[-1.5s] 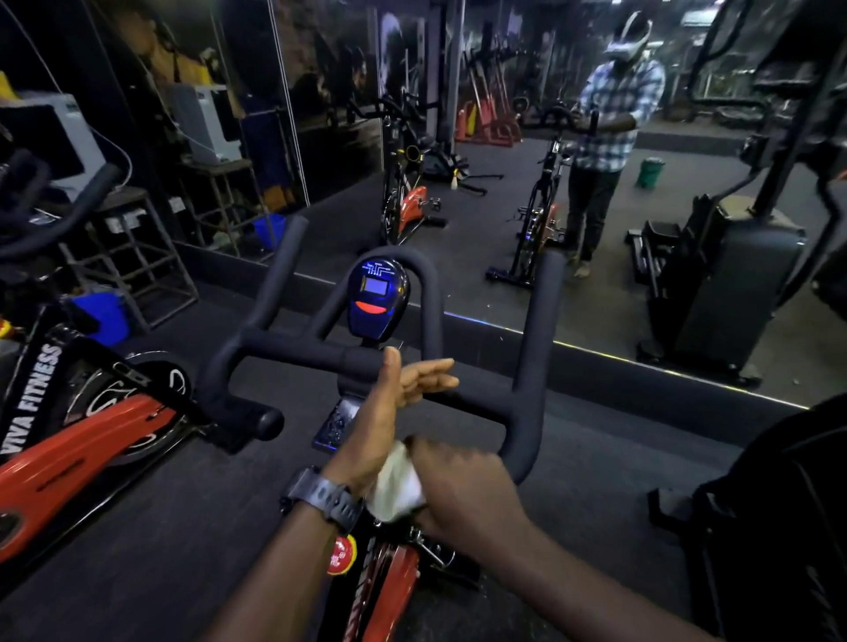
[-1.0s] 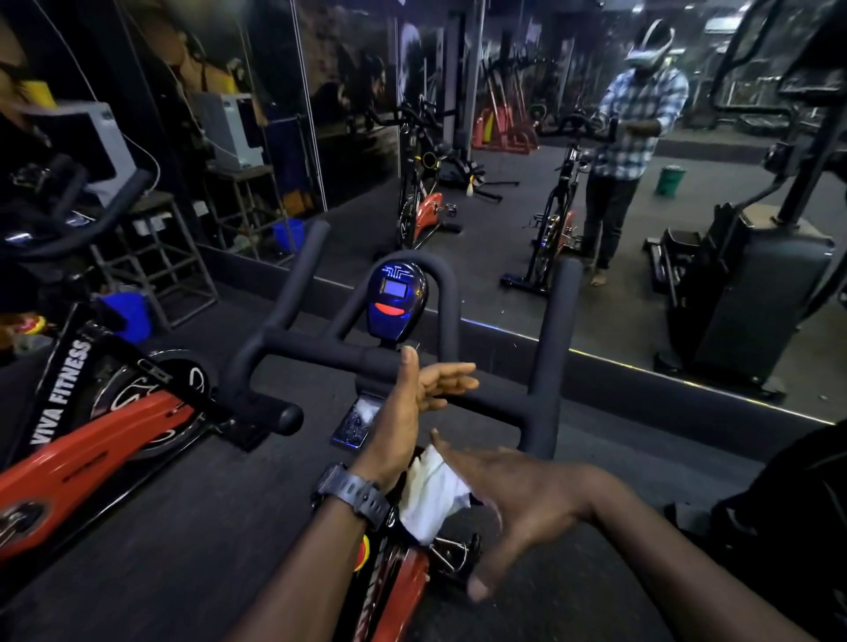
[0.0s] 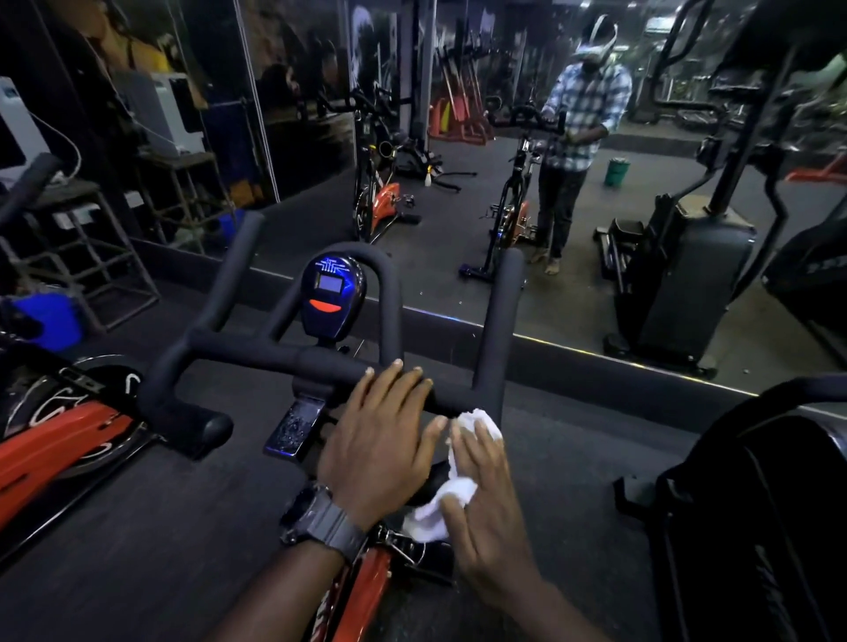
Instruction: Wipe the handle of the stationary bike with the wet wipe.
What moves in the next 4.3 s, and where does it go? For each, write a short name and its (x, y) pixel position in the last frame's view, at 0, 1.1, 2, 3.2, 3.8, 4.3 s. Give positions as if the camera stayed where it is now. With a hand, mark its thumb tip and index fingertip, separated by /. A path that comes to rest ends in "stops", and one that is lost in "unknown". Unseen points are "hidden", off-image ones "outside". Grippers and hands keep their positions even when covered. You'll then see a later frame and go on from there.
white wet wipe: (454, 479) (474, 410) (503, 315) (495, 294) (459, 346) (425, 397)
left hand: (439, 414)/(425, 389) (453, 430)/(447, 396) (475, 331)/(470, 316) (468, 323)/(466, 320) (375, 337)/(392, 340) (413, 371)/(406, 361)
right hand: (443, 484)/(452, 426) (472, 433)/(470, 424) (493, 291)/(494, 295) (500, 312)/(488, 295) (386, 395)/(368, 377) (419, 382)/(417, 385)

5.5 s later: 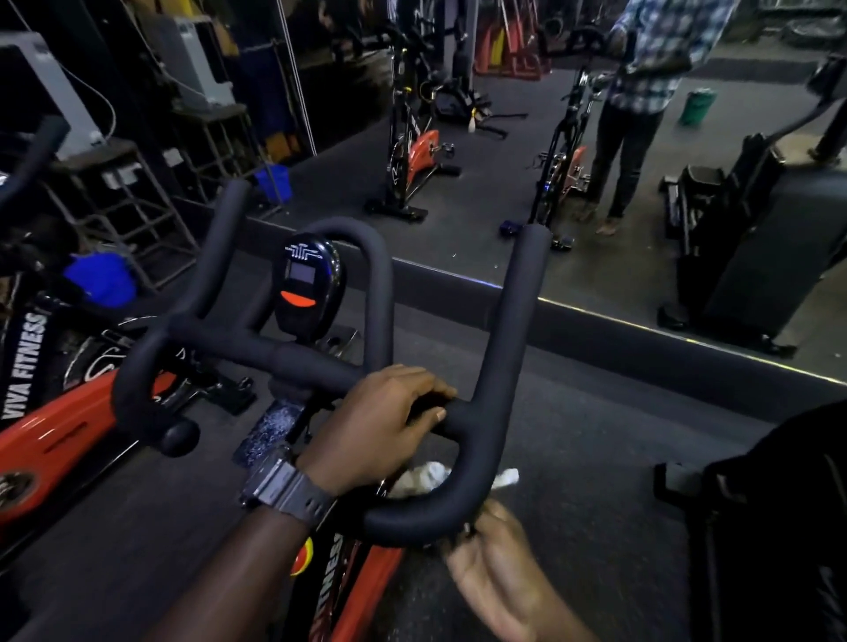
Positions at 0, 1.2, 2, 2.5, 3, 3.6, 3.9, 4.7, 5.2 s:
white wet wipe: (437, 479) (239, 423) (264, 417) (354, 380) (329, 374) (306, 392) (284, 392) (238, 292) (271, 262)
left hand: (441, 409)/(452, 394) (237, 470)/(218, 414) (251, 460)/(250, 397) (262, 414)/(257, 374) (294, 386)/(292, 339) (255, 358)/(271, 319) (236, 311)/(254, 304) (162, 280)/(220, 277) (147, 219)/(253, 238)
right hand: (445, 502)/(424, 478) (237, 442)/(233, 447) (275, 437)/(268, 431) (363, 384)/(350, 370) (339, 384)/(334, 379) (312, 390)/(307, 384) (297, 402)/(283, 398) (237, 276)/(249, 266) (279, 217)/(283, 199)

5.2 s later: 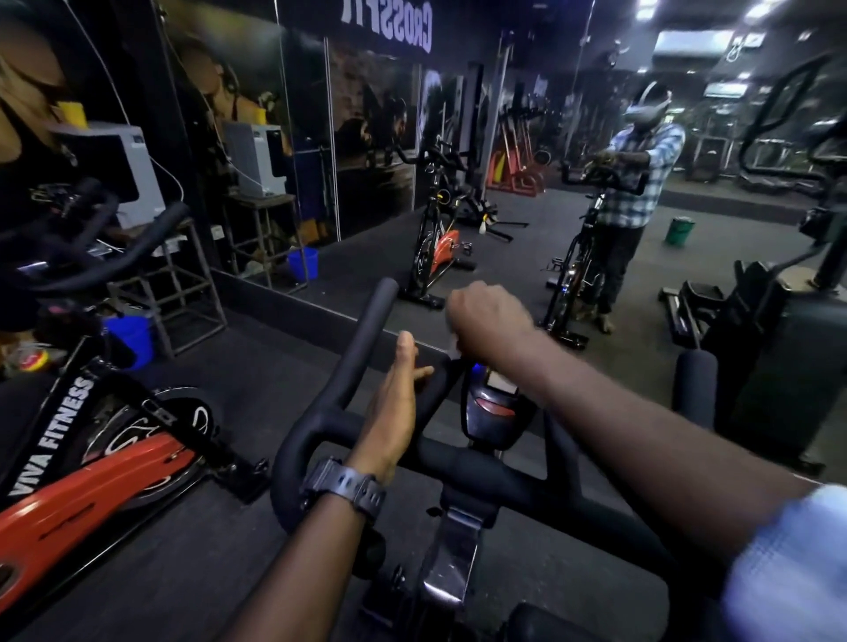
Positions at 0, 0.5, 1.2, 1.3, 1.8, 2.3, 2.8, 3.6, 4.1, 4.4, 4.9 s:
white wet wipe: (441, 363) (468, 337) (535, 347) (538, 354) (558, 388) (564, 440) (581, 448) (549, 347) (455, 323) (435, 357) (495, 337)
left hand: (407, 328)/(432, 340) (404, 301)/(445, 330) (447, 289)/(475, 314) (457, 289)/(479, 313) (466, 296)/(482, 313) (474, 309)/(487, 313) (473, 307)/(493, 314) (461, 300)/(478, 325) (431, 299)/(458, 340) (416, 310)/(442, 358) (426, 324)/(449, 368)
right hand: (461, 323)/(458, 307) (473, 328)/(463, 318) (540, 370)/(535, 371) (510, 351)/(504, 355) (559, 399)/(543, 390) (576, 451)/(558, 447) (585, 446)/(585, 447) (542, 357)/(548, 369) (459, 321)/(469, 336) (436, 350)/(438, 358) (491, 332)/(489, 331)

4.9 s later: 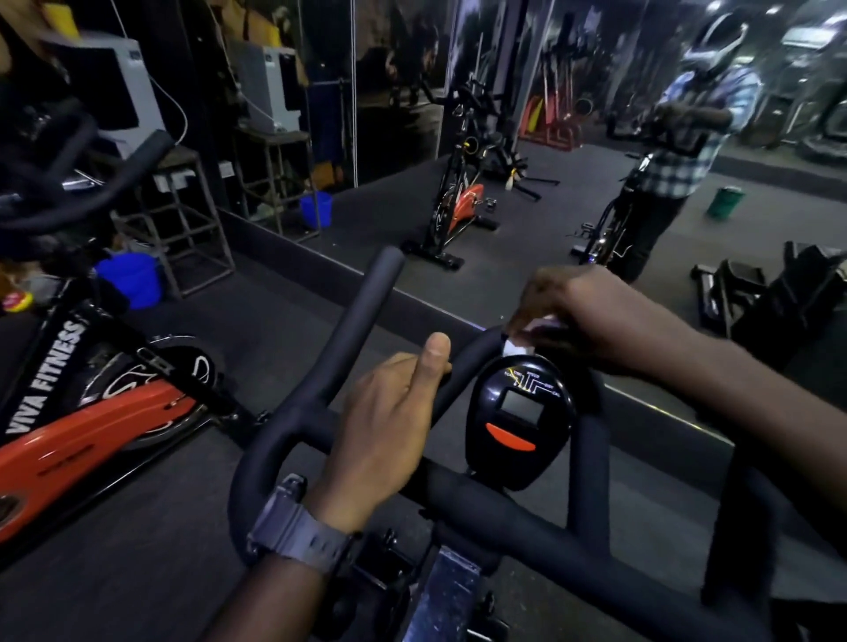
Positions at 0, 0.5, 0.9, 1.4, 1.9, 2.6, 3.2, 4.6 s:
white wet wipe: (520, 343) (516, 384) (462, 394) (550, 482) (538, 346) (378, 383) (273, 407) (259, 419)
left hand: (429, 336)/(457, 379) (447, 313)/(523, 365) (437, 314)/(533, 376) (434, 318)/(523, 367) (421, 335)/(494, 365) (205, 404)/(293, 389) (165, 405)/(257, 381) (135, 440)/(250, 417)
right hand: (516, 336)/(512, 334) (542, 387)/(536, 368) (481, 413)/(471, 403) (580, 492)/(560, 465) (543, 345)/(539, 364) (317, 439)/(293, 430) (276, 408)/(269, 400) (269, 422)/(265, 417)

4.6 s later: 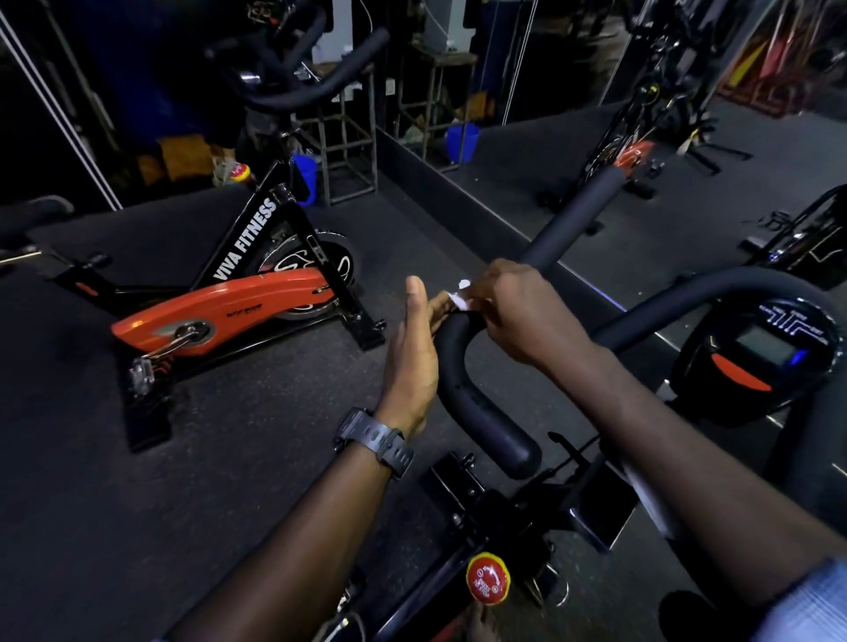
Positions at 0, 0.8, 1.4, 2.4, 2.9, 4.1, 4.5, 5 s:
white wet wipe: (462, 297) (491, 417) (487, 389) (522, 477) (502, 406) (546, 265) (544, 248) (541, 228)
left hand: (415, 269)/(465, 290) (412, 311)/(447, 308) (412, 304)/(441, 311) (412, 327)/(450, 310) (423, 294)/(457, 300) (503, 176)/(534, 202) (511, 168)/(544, 204) (542, 134)/(572, 203)
right hand: (472, 301)/(465, 298) (506, 425)/(479, 427) (470, 454)/(453, 422) (486, 390)/(483, 449) (496, 455)/(474, 385) (549, 239)/(550, 244) (546, 231)/(533, 241) (566, 222)/(562, 213)

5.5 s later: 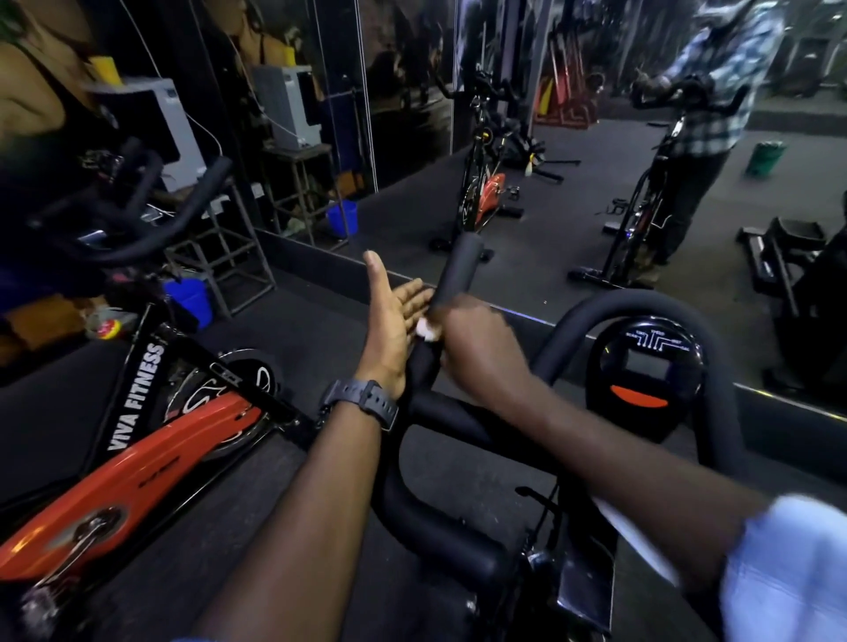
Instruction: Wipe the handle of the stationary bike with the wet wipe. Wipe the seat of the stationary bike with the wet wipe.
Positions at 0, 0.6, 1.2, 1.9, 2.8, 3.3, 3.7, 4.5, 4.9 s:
white wet wipe: (427, 328) (393, 393) (400, 526) hidden hidden hidden hidden hidden hidden
left hand: (374, 255)/(425, 281) (337, 351)/(397, 374) (369, 545)/(358, 481) unknown
right hand: (446, 334)/(441, 318) (414, 394)/(392, 381) (425, 543)/(410, 547) unknown

